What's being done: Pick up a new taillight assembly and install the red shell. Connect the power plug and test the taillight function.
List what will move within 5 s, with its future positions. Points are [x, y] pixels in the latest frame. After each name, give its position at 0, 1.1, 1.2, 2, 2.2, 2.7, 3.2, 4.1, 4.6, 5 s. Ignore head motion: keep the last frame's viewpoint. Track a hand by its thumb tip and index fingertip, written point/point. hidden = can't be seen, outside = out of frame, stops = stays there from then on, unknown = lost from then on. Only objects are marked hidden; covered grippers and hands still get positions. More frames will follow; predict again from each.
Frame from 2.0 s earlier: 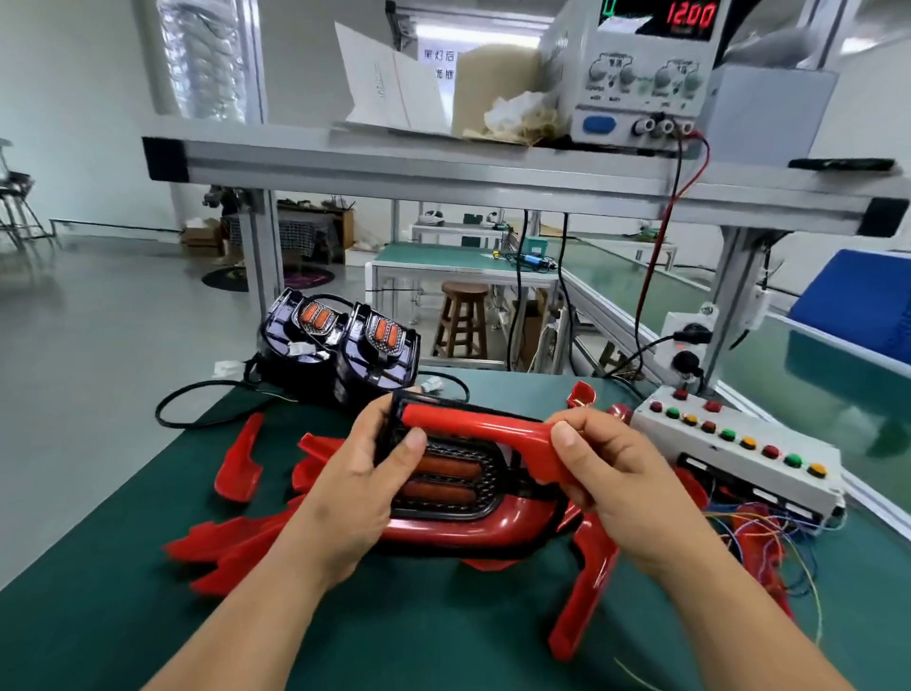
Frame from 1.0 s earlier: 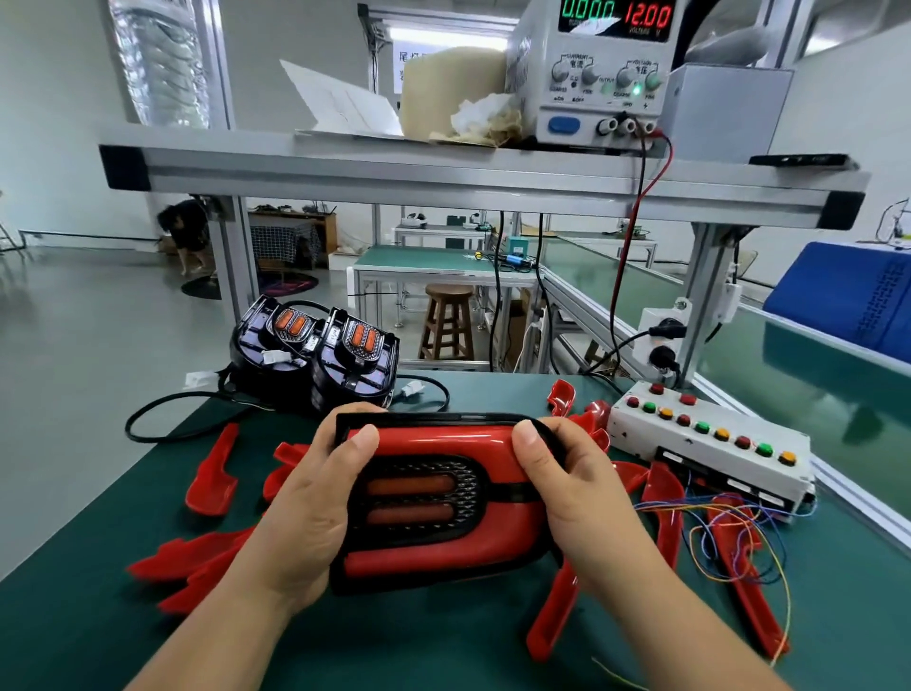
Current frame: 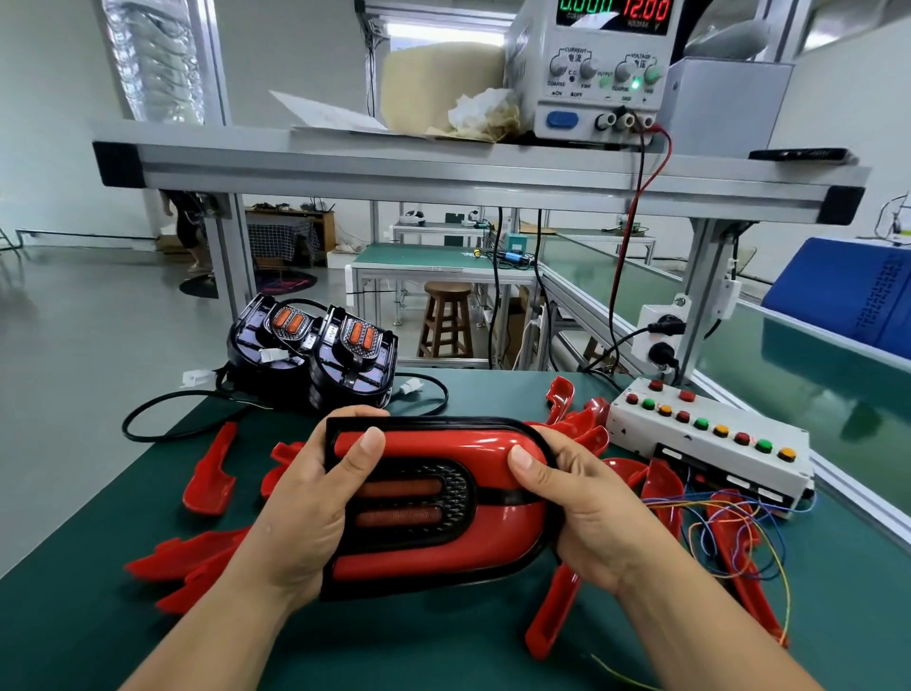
red and black taillight assembly: [438, 502] [448, 496] [448, 495] [436, 497] [436, 494] [448, 498] [477, 431] [466, 639] [469, 649] [469, 649]
curved red shell piece: [448, 449] [458, 440] [457, 439] [446, 439] [446, 437] [457, 441] [495, 377] [472, 562] [488, 573] [488, 573]
left hand: [378, 434]/[393, 416] [362, 414]/[418, 427] [359, 413]/[408, 422] [357, 401]/[424, 434] [370, 407]/[410, 425] [380, 409]/[408, 413] [357, 416]/[414, 470] [431, 387]/[443, 401] [441, 414]/[453, 423] [405, 409]/[437, 416]
right hand: [504, 457]/[479, 435] [512, 449]/[489, 440] [508, 449]/[488, 439] [517, 445]/[489, 455] [518, 442]/[491, 455] [498, 453]/[489, 436] [570, 377]/[527, 410] [557, 544]/[569, 609] [473, 413]/[457, 367] [500, 367]/[498, 357]

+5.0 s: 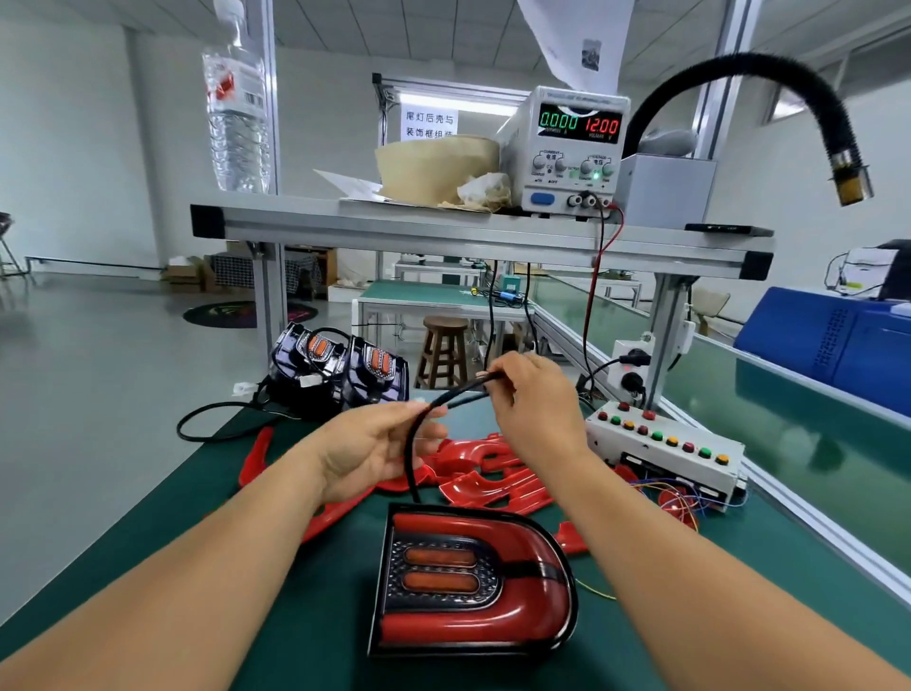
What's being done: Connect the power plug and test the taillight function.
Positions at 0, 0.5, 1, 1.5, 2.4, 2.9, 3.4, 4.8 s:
white test plug with colored wires: [580, 497] [580, 497] hidden hidden [569, 447] [559, 454] [566, 449] [546, 463]
left hand: [424, 405]/[446, 412] [527, 386]/[513, 403] [414, 404]/[452, 407] [510, 464]/[526, 434] [540, 424]/[522, 450] [532, 427]/[521, 453] [544, 452]/[549, 459] [516, 451]/[528, 434]
right hand: [493, 378]/[492, 371] [415, 457]/[408, 463] [510, 462]/[518, 445] [503, 488]/[509, 476] [577, 445]/[574, 454] [571, 451]/[570, 459] [577, 444]/[577, 459] [563, 455]/[563, 474]

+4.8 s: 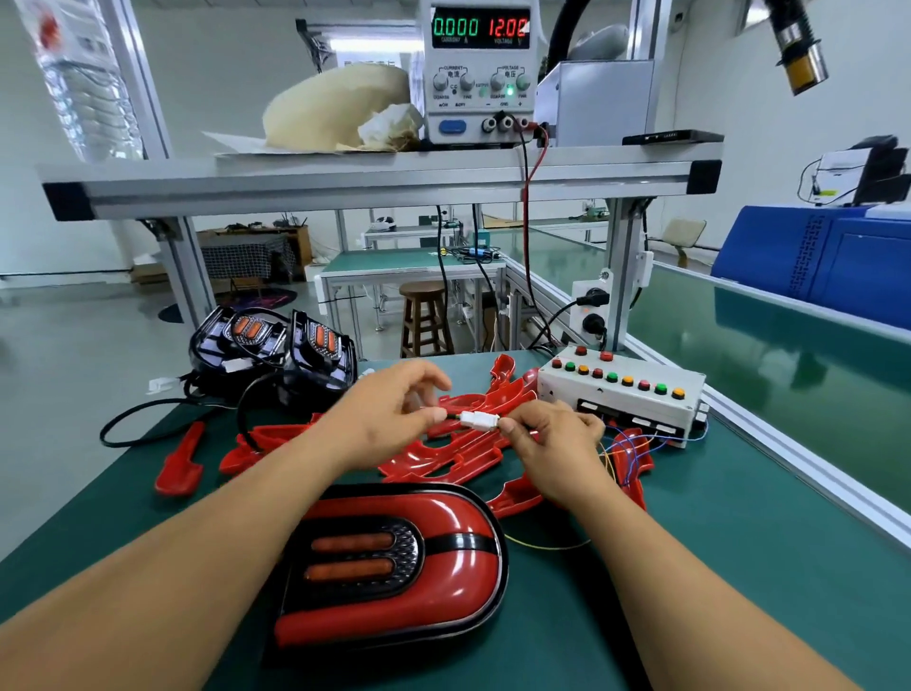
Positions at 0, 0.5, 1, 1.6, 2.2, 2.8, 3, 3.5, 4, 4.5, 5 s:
red and black taillight assembly: [391, 563] [389, 564] [417, 476] [413, 480] stops
curved red shell piece: [403, 509] [399, 507] [419, 435] stops
left hand: [443, 415]/[454, 395] [350, 480]/[356, 516] [359, 414]/[368, 425] [342, 418]/[359, 420] [336, 417]/[353, 415] [336, 417]/[358, 424] stops
right hand: [502, 412]/[505, 432] [508, 414]/[509, 432] [534, 408]/[530, 397] [513, 378]/[545, 381] [508, 383]/[547, 379] [505, 387]/[548, 382] [503, 386]/[546, 381] [498, 386]/[533, 371] [499, 391]/[537, 378] [512, 383]/[545, 381] [565, 404]/[606, 386]

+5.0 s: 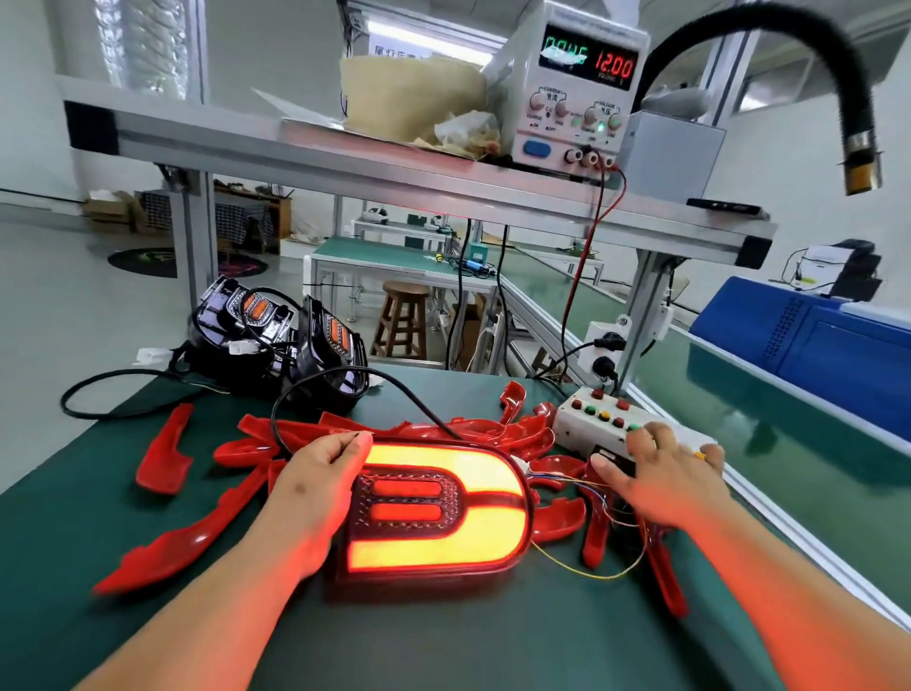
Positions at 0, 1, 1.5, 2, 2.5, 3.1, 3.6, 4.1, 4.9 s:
right hand: [595, 453]/[629, 438] [548, 429]/[592, 416] [550, 427]/[591, 418] [530, 409]/[561, 427] [524, 413]/[559, 422] [528, 416]/[560, 423] [518, 417]/[550, 402] [515, 424]/[549, 414] [516, 424]/[550, 410]

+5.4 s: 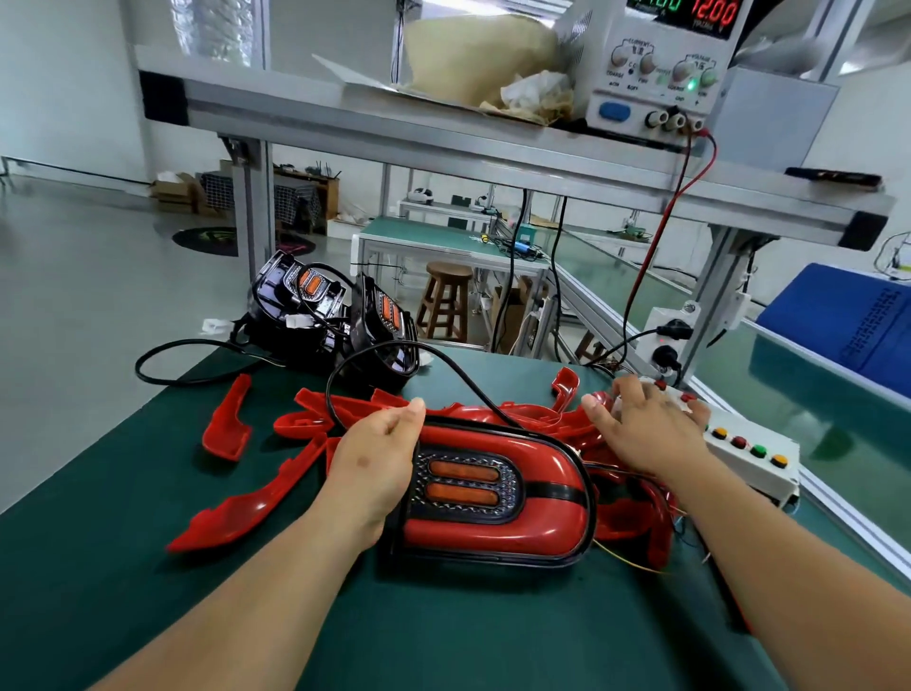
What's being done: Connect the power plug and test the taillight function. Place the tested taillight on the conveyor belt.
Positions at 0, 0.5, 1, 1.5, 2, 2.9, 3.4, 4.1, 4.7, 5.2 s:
red and black taillight assembly: [491, 490] [491, 491] [513, 500] [513, 500] [513, 500] [489, 499] [574, 380] [528, 369] [475, 361] [530, 391]
curved red shell piece: [503, 446] [503, 448] [551, 470] [551, 470] [551, 470] [498, 446] [619, 344] [591, 344] [518, 353] [585, 370]
white test plug with colored wires: hidden [576, 455] [585, 415] [585, 425] [579, 425] hidden hidden hidden hidden hidden
left hand: [417, 393]/[439, 416] [414, 397]/[432, 413] [498, 382]/[501, 349] [587, 429]/[571, 419] [574, 426]/[580, 385] [252, 284]/[235, 285] [347, 369]/[366, 383] [555, 403]/[546, 393] [482, 391]/[507, 372] [536, 397]/[557, 395]
right hand: [585, 396]/[614, 400] [572, 450]/[582, 464] [588, 420]/[595, 427] [591, 428]/[588, 435] [593, 429]/[584, 435] [514, 454]/[521, 418] [627, 385]/[590, 386] [592, 390]/[567, 374] [578, 404]/[561, 379] [610, 383]/[573, 377]

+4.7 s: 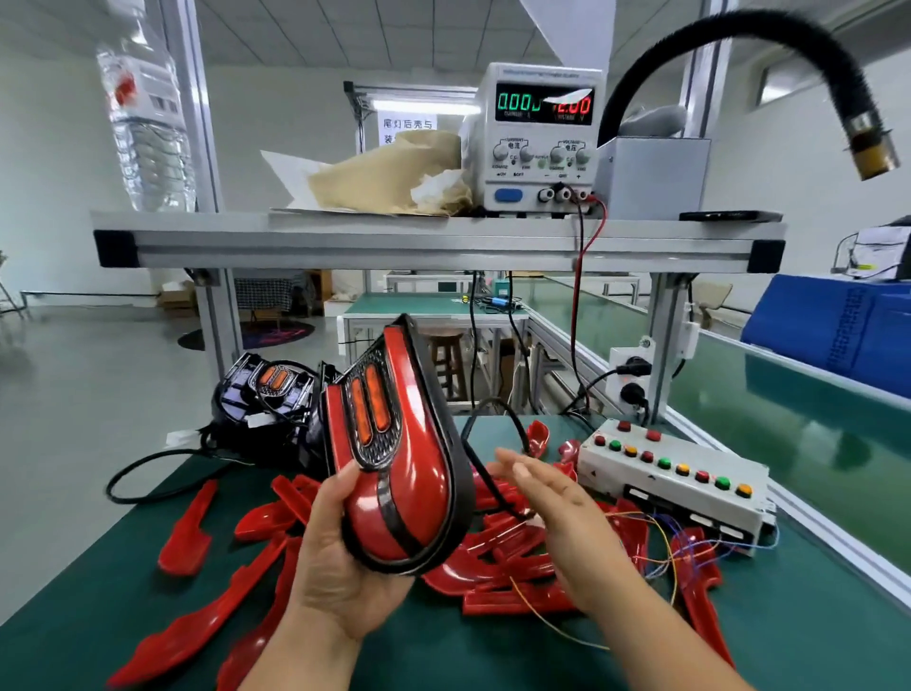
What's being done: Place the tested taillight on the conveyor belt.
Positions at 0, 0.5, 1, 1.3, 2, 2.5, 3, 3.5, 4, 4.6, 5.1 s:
red and black taillight assembly: [394, 445] [470, 460] [450, 444] [486, 433] outside [880, 431] outside outside hidden hidden hidden
curved red shell piece: [420, 435] [507, 435] [483, 421] [526, 409] outside outside outside outside hidden hidden hidden
left hand: [375, 481]/[422, 451] [457, 471]/[488, 463] [440, 455]/[474, 450] [477, 427]/[484, 424] outside outside/[868, 424] [876, 405]/outside outside unknown
right hand: [504, 470]/[492, 445] [539, 442]/[506, 441] [532, 447]/[474, 453] [555, 414]/[532, 444] outside outside outside outside unknown

